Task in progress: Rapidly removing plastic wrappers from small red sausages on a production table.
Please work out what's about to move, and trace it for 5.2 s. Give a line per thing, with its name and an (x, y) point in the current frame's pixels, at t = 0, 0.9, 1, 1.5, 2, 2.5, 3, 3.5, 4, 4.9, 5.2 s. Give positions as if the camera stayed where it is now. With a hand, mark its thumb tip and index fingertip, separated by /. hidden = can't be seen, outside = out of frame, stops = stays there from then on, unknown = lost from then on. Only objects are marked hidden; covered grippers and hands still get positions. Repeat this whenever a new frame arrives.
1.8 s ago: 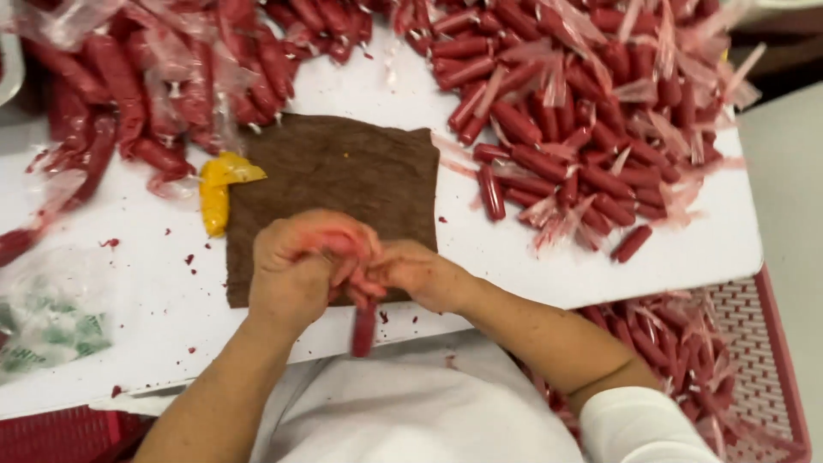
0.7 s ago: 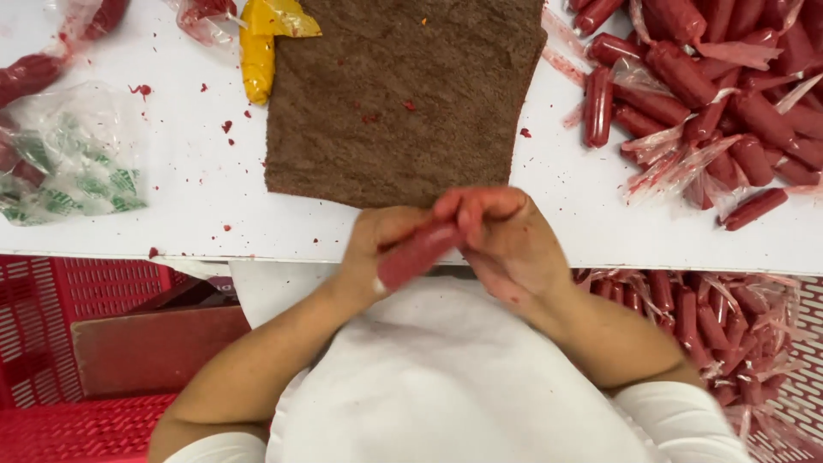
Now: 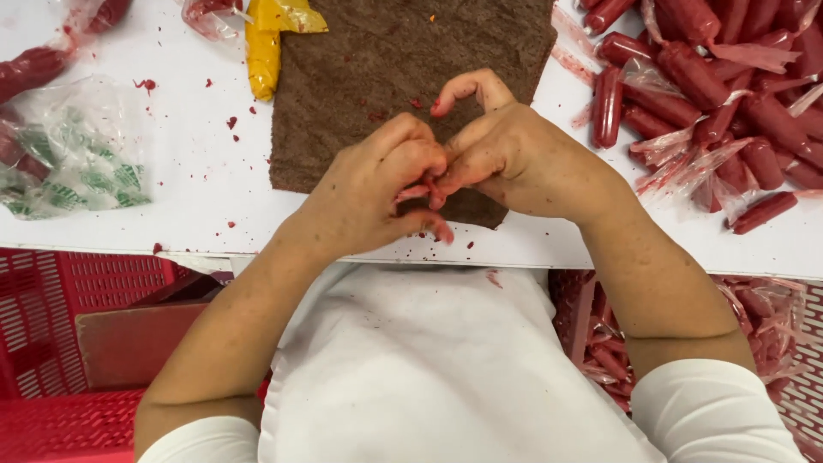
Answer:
small red sausage in plastic casing: (415, 192) (468, 223) (473, 226) hidden hidden hidden hidden hidden hidden hidden hidden
small red sausage in plastic casing: hidden hidden hidden hidden (413, 176) (424, 179) (416, 192) (411, 200) (418, 256) (429, 210) (471, 228)
left hand: (456, 235)/(437, 172) (468, 207)/(463, 196) (483, 165)/(476, 167) outside outside (436, 150)/(401, 41) (422, 172)/(399, 194) (393, 276)/(395, 289) (436, 235)/(443, 238) (465, 236)/(438, 191) (466, 210)/(430, 180)
right hand: (439, 179)/(431, 201) (451, 221)/(445, 205) (466, 205)/(458, 217) (686, 304)/(708, 258) (488, 54)/(466, 81) (452, 115)/(439, 113) (439, 180)/(430, 197) (403, 264)/(398, 262) (457, 220)/(462, 225) (448, 188)/(437, 208) (464, 192)/(443, 182)

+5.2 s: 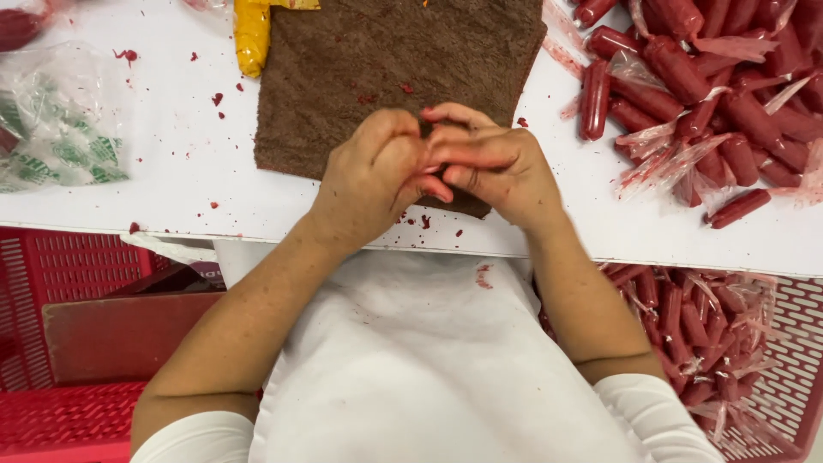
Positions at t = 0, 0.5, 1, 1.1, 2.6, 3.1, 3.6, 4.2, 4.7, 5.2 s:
small red sausage in plastic casing: (459, 211) (527, 242) (594, 273) (646, 306) hidden hidden hidden hidden hidden hidden
small red sausage in plastic casing: hidden hidden hidden hidden (426, 154) (442, 159) (448, 176) (401, 191) (296, 149) hidden
left hand: (454, 193)/(419, 163) (452, 123)/(463, 103) outside outside (441, 12)/(448, 34) (446, 63)/outside (458, 191)/(457, 158) (415, 215)/(428, 123) (340, 186)/(331, 127) (75, 117)/(73, 111)
right hand: (453, 173)/(433, 163) (442, 130)/(472, 99) (574, 261)/(547, 250) (629, 307)/(623, 292) (432, 124)/(427, 151) (494, 109)/(509, 120) (556, 177)/(528, 136) (419, 160)/(410, 175) (314, 137)/(329, 119) unknown

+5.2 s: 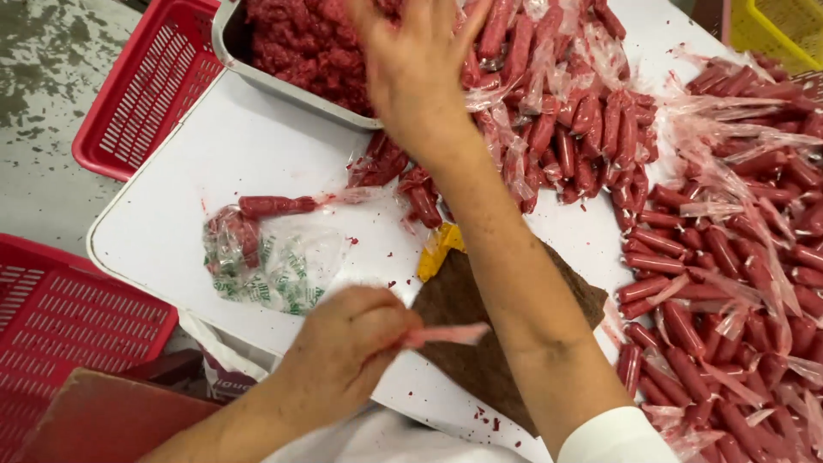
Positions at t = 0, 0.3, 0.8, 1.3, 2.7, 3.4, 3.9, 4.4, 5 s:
left hand: (417, 334)/(414, 328) (448, 255)/(458, 244) (448, 376)/(458, 363) (520, 454)/(515, 457) (532, 410)/(537, 381) (539, 384)/(514, 363) (532, 356)/(508, 353) (526, 376)/(536, 312) (551, 338)/(565, 340)

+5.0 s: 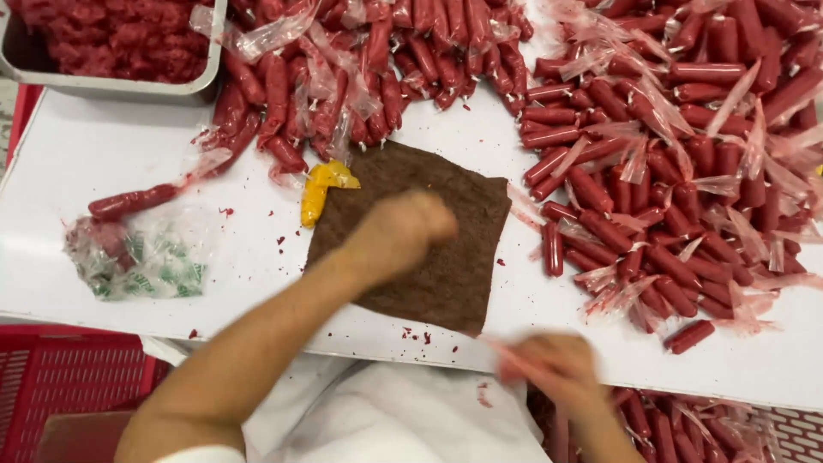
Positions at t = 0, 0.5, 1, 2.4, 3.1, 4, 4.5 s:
small red sausage in plastic casing: hidden (376, 42) (406, 128) (404, 301) (366, 288) (189, 302) (280, 301)
left hand: (436, 238)/(450, 235) (380, 102)/(391, 89) (419, 154)/(395, 119) (420, 308)/(389, 311) (399, 325)/(403, 247) (221, 278)/(241, 283) (365, 235)/(380, 207)
right hand: (514, 363)/(502, 360) (506, 380)/(496, 342) (424, 249)/(408, 236) (437, 281)/(433, 294) (387, 272)/(391, 271) (209, 132)/(130, 78) (376, 235)/(364, 233)

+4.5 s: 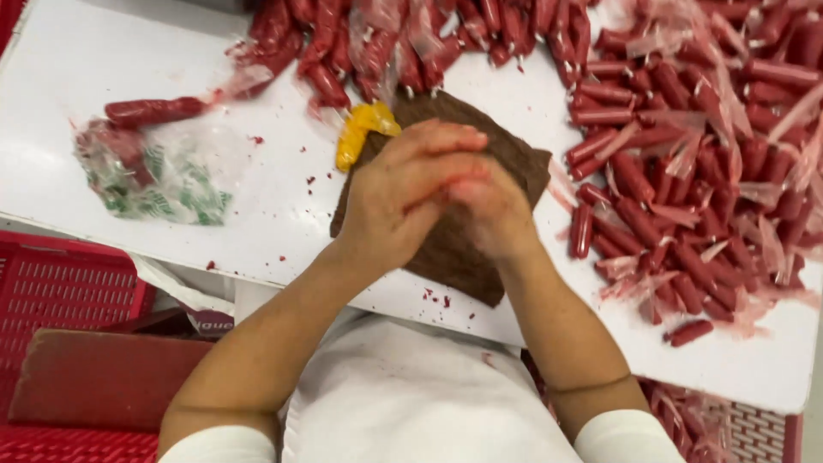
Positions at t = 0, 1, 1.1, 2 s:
small red sausage in plastic casing: (328, 245) (428, 262) (432, 261) (467, 234)
left hand: (451, 188)/(477, 160) (395, 311)/(407, 329) (395, 323)/(399, 334) (472, 255)/(461, 275)
right hand: (442, 191)/(425, 187) (405, 306)/(398, 300) (415, 310)/(404, 304) (509, 256)/(483, 260)

